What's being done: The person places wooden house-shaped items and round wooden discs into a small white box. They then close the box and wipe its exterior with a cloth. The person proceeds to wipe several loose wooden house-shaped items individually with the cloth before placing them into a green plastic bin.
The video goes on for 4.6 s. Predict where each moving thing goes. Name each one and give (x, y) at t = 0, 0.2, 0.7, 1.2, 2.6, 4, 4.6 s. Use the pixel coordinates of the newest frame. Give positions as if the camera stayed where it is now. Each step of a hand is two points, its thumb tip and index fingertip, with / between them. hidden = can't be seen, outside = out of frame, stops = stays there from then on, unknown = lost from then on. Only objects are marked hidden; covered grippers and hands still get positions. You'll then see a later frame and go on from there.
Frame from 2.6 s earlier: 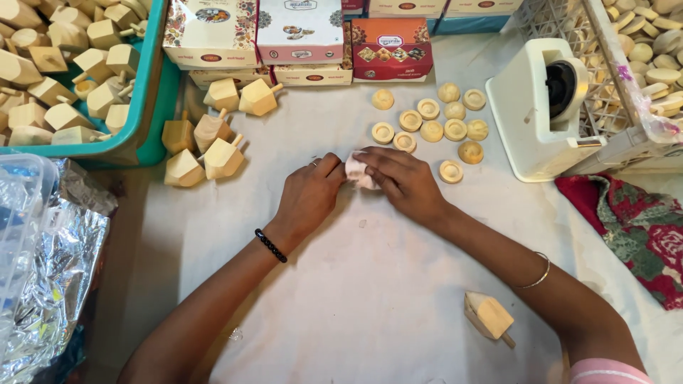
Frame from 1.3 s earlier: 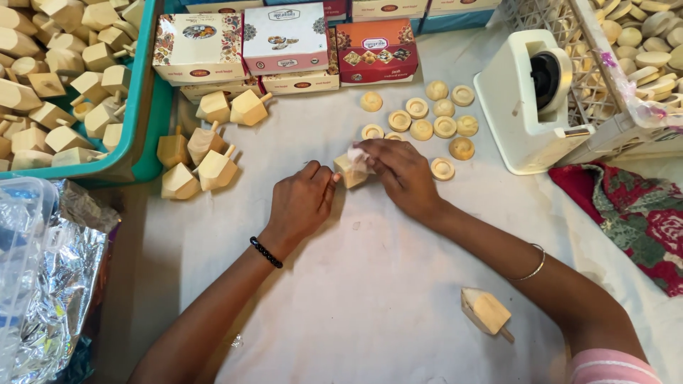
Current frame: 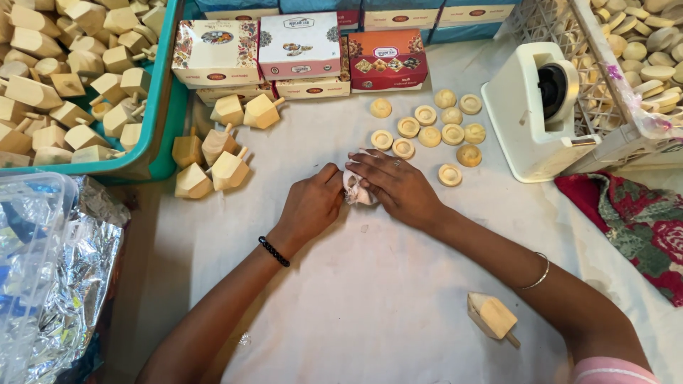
small white cloth: (356, 188) (356, 192) (386, 159) (363, 200) (371, 208) (353, 220) (357, 202)
wooden house-shaped spinning top: hidden hidden (369, 179) (350, 209) hidden hidden hidden
left hand: (340, 192)/(339, 187) (338, 197)/(340, 186) (349, 187)/(347, 186) (338, 201)/(341, 199) (348, 204)/(352, 191) (340, 194)/(337, 190) (343, 200)/(337, 197)
right hand: (364, 185)/(349, 165) (363, 185)/(347, 164) (394, 156)/(382, 138) (364, 210)/(349, 177) (364, 224)/(352, 183) (354, 237)/(337, 183) (367, 208)/(347, 169)

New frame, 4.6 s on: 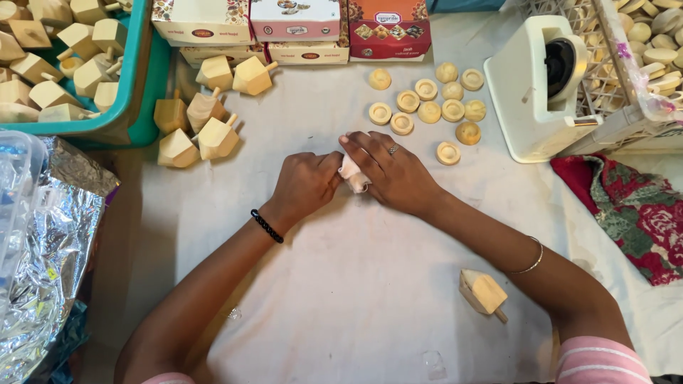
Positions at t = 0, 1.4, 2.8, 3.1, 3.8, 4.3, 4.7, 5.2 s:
small white cloth: (353, 175) (368, 177) (367, 156) (365, 158) (366, 160) (377, 163) (374, 164) (392, 133)
wooden house-shaped spinning top: hidden hidden (169, 62) (167, 68) (183, 76) (194, 82) stops
wooden house-shaped spinning top: (482, 292) (482, 292) (482, 292) (482, 292) (482, 292) (508, 303) (455, 250) (385, 176)
left hand: (338, 172)/(332, 169) (346, 175)/(349, 165) (166, 70)/(152, 59) (167, 71)/(159, 68) (189, 84)/(188, 87) (504, 324)/(547, 315) (473, 299)/(492, 295) (380, 192)/(383, 176)
right hand: (363, 182)/(345, 139) (359, 197)/(348, 146) (366, 160)/(350, 151) (363, 164)/(350, 150) (371, 168)/(352, 150) (379, 170)/(361, 153) (376, 171)/(361, 155) (388, 142)/(370, 128)

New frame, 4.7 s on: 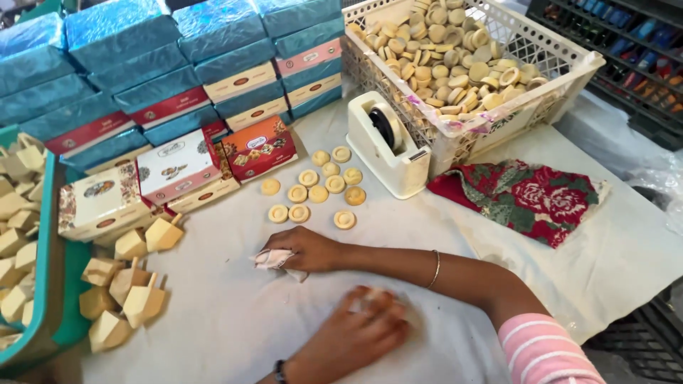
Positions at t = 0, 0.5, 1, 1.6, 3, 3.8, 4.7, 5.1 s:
small white cloth: (275, 260) (280, 229) (259, 269) (268, 240) (294, 246) (292, 249) (284, 266) (280, 274)
wooden house-shaped spinning top: (374, 301) (295, 264) (297, 264) (300, 264) (307, 265) (305, 265) hidden hidden
left hand: (387, 341)/(400, 330) (283, 283)/(279, 269) (261, 283)/(251, 257) (267, 273)/(259, 264) (275, 275)/(274, 272) (278, 277)/(274, 277) (279, 286)/(278, 276) (275, 283)/(273, 285)
right hand: (279, 265)/(261, 258) (278, 238)/(263, 232) (276, 281)/(244, 275) (276, 244)/(257, 239) (318, 241)/(280, 248) (303, 284)/(262, 249) (254, 278)/(234, 232) (281, 290)/(251, 265)

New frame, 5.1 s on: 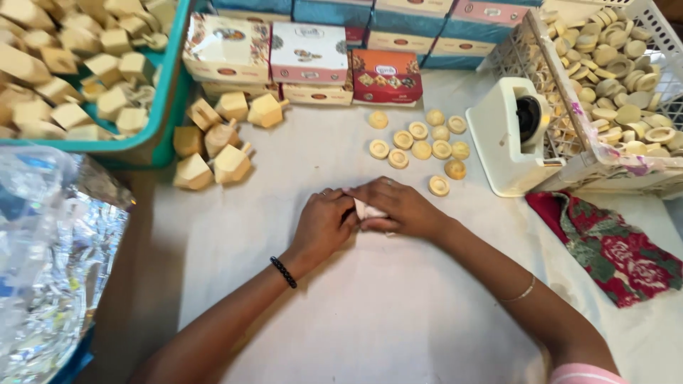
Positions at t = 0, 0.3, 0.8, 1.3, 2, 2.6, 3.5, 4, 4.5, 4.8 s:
small white cloth: (369, 210) (380, 212) (384, 205) (380, 201) (370, 201) (378, 211) (382, 204) (388, 192) (379, 209) (370, 203)
wooden house-shaped spinning top: hidden hidden (370, 207) (368, 199) hidden hidden (369, 209) (360, 204) (356, 203) (353, 203)
left hand: (355, 216)/(351, 216) (359, 214)/(358, 209) (362, 212)/(357, 208) (361, 212)/(356, 206) (373, 228)/(353, 221) (379, 231)/(379, 208) (367, 224)/(370, 196) (362, 217)/(357, 188) (362, 210)/(353, 187) (356, 205)/(343, 189)
right hand: (362, 225)/(347, 188) (373, 230)/(355, 192) (382, 222)/(365, 191) (385, 212)/(367, 186) (381, 222)/(356, 178) (378, 217)/(362, 180) (377, 224)/(360, 180) (388, 196)/(380, 168) (376, 209)/(364, 179) (377, 211)/(367, 185)

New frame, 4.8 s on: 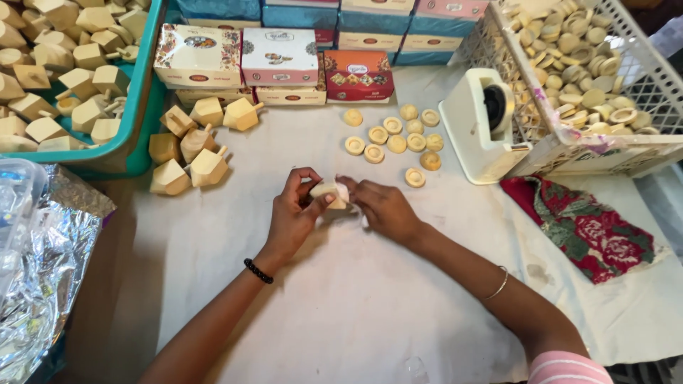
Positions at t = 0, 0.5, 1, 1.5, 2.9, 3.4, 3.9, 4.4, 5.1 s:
small white cloth: (347, 195) (342, 193) (335, 204) (337, 203) (337, 210) (339, 209) (335, 210) (336, 212) (341, 209)
wooden house-shaped spinning top: (329, 195) (326, 192) (278, 148) hidden (218, 125) stops
handful of wooden spinning tops: hidden hidden hidden hidden (96, 74) (113, 76) (117, 46) (107, 27) (100, 62)
left hand: (332, 197)/(319, 183) (319, 187)/(319, 179) (276, 164)/(274, 155) (240, 121)/(235, 95) (117, 67)/(75, 75) (137, 95)/(141, 81) (140, 68)/(112, 41) (65, 23)/(115, 32) (14, 19)/(47, 19)
right hand: (355, 203)/(342, 178) (356, 216)/(330, 192) (351, 222)/(325, 208) (354, 221)/(330, 209) (354, 227)/(332, 217) (358, 223)/(333, 212) (356, 225)/(332, 214) (353, 224)/(332, 215) (360, 222)/(338, 215)

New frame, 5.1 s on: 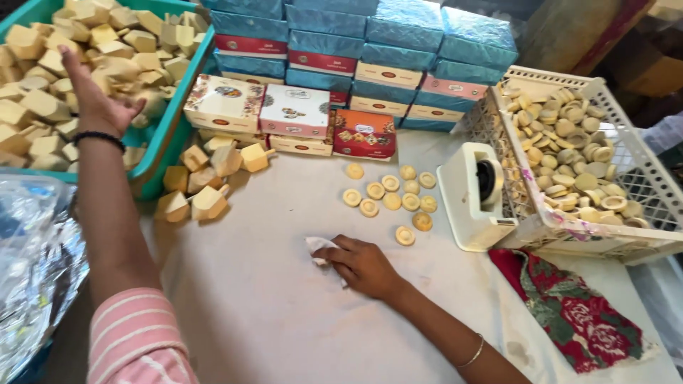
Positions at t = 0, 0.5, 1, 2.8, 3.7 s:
small white cloth: (321, 251) (327, 242) (323, 248) (314, 241) (305, 242)
right hand: (338, 265)/(317, 256) (339, 257)/(322, 251) (338, 259)/(320, 251) (327, 257)/(310, 250) (318, 257)/(300, 249)

